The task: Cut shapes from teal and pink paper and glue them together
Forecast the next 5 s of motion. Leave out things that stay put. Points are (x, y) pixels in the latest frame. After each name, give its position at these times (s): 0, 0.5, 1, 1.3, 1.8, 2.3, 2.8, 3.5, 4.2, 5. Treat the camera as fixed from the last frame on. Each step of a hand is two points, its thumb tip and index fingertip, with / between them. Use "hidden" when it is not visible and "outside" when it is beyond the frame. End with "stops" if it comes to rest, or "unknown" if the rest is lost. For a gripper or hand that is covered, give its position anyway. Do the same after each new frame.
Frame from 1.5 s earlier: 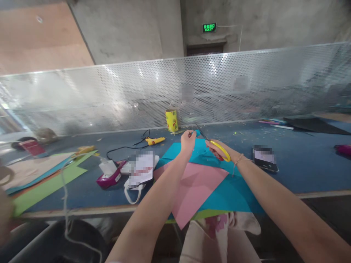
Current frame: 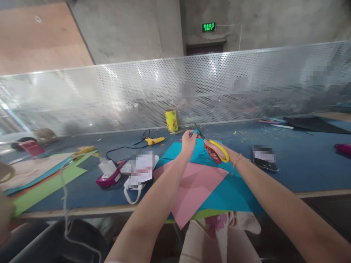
yellow and red scissors: (211, 145) (210, 145) (211, 145) (212, 144) (213, 144) (212, 145) (212, 145) (213, 145) (216, 144) (219, 144)
right hand: (204, 140)/(206, 149) (204, 140)/(206, 150) (202, 141)/(206, 149) (203, 142)/(207, 149) (204, 144)/(211, 150) (204, 143)/(208, 149) (204, 142)/(208, 149) (204, 142)/(208, 149) (207, 145)/(216, 150) (211, 146)/(218, 148)

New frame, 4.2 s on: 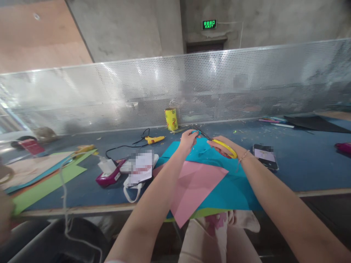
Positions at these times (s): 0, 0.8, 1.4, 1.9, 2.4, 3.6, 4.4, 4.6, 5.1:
yellow and red scissors: (216, 142) (219, 143) (218, 141) (221, 141) (209, 146) (218, 139) (216, 140) (217, 139) (236, 132)
small teal paper cutout: (195, 132) (196, 134) (197, 143) (195, 149) hidden hidden hidden hidden hidden
left hand: (200, 132)/(198, 135) (201, 134)/(199, 136) (198, 144)/(198, 145) (193, 146)/(195, 140) (199, 147)/(200, 141) (201, 146)/(199, 144) (206, 142)/(204, 142) (208, 144)/(208, 143) (207, 140)/(206, 143)
right hand: (207, 144)/(216, 149) (211, 144)/(218, 147) (210, 139)/(212, 143) (210, 142)/(215, 143) (206, 150)/(209, 150) (209, 142)/(211, 139) (209, 146)/(208, 142) (210, 145)/(209, 140) (223, 128)/(225, 135)

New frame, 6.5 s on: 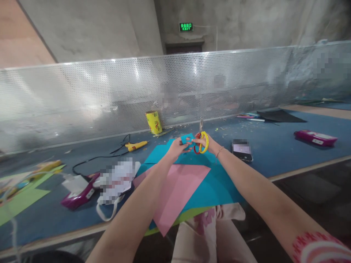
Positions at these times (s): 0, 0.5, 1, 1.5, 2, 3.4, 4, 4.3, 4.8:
left hand: (191, 144)/(190, 141) (191, 145)/(190, 141) (188, 140)/(184, 142) (186, 139)/(182, 137) (188, 142)/(188, 139) (186, 137)/(185, 133) (185, 141)/(183, 135) (182, 140)/(179, 136) (186, 142)/(183, 139)

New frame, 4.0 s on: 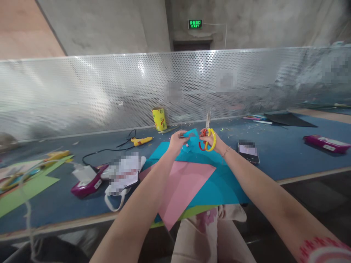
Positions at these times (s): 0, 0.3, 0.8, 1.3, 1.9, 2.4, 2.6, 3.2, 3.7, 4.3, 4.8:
yellow and red scissors: (208, 135) (207, 135) (206, 135) (220, 132) (223, 130) (216, 134) (213, 135) (206, 139) (203, 144) (209, 141) (209, 135)
teal paper scrap with curved notch: (193, 135) (191, 135) (193, 135) (211, 136) (210, 131) hidden hidden hidden hidden hidden hidden
teal paper sheet with stepped edges: (191, 153) (191, 153) (191, 153) (191, 153) (191, 153) (191, 153) (191, 153) (191, 153) (187, 150) (186, 150) (182, 128)
left hand: (190, 139)/(189, 133) (188, 138)/(185, 134) (192, 140)/(189, 137) (194, 152)/(191, 144) (186, 148)/(187, 145) (167, 139)/(168, 135) (164, 141)/(163, 137) (176, 145)/(164, 144) (175, 145)/(164, 144) (173, 148)/(163, 143) (162, 126)/(160, 127)
right hand: (199, 139)/(201, 132) (198, 139)/(201, 133) (199, 140)/(201, 134) (210, 134)/(218, 130) (213, 130)/(218, 127) unknown

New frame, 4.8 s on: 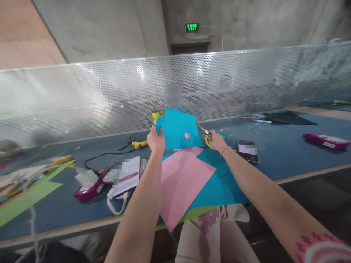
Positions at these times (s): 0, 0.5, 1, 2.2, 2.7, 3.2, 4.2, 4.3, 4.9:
yellow and red scissors: (208, 136) (211, 133) (209, 136) (222, 127) (228, 126) (204, 140) (202, 139) stops
teal paper sheet with stepped edges: (180, 131) (173, 121) (192, 134) (199, 136) (183, 126) (155, 119) (167, 117) stops
left hand: (161, 128)/(160, 129) (157, 134)/(155, 128) (186, 142)/(182, 138) (191, 152)/(189, 142) (183, 142)/(180, 136) (168, 135)/(165, 130) (182, 133)/(184, 132) stops
right hand: (206, 139)/(208, 135) (205, 134)/(209, 130) (202, 138)/(207, 133) (216, 134)/(215, 126) (219, 124)/(224, 123) (197, 135)/(198, 145) (195, 133)/(198, 141) stops

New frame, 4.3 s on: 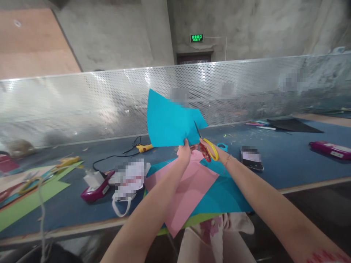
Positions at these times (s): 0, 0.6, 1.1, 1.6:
right hand: (198, 138)/(201, 146) (199, 137)/(201, 148) (199, 138)/(200, 147) (201, 137)/(204, 153)

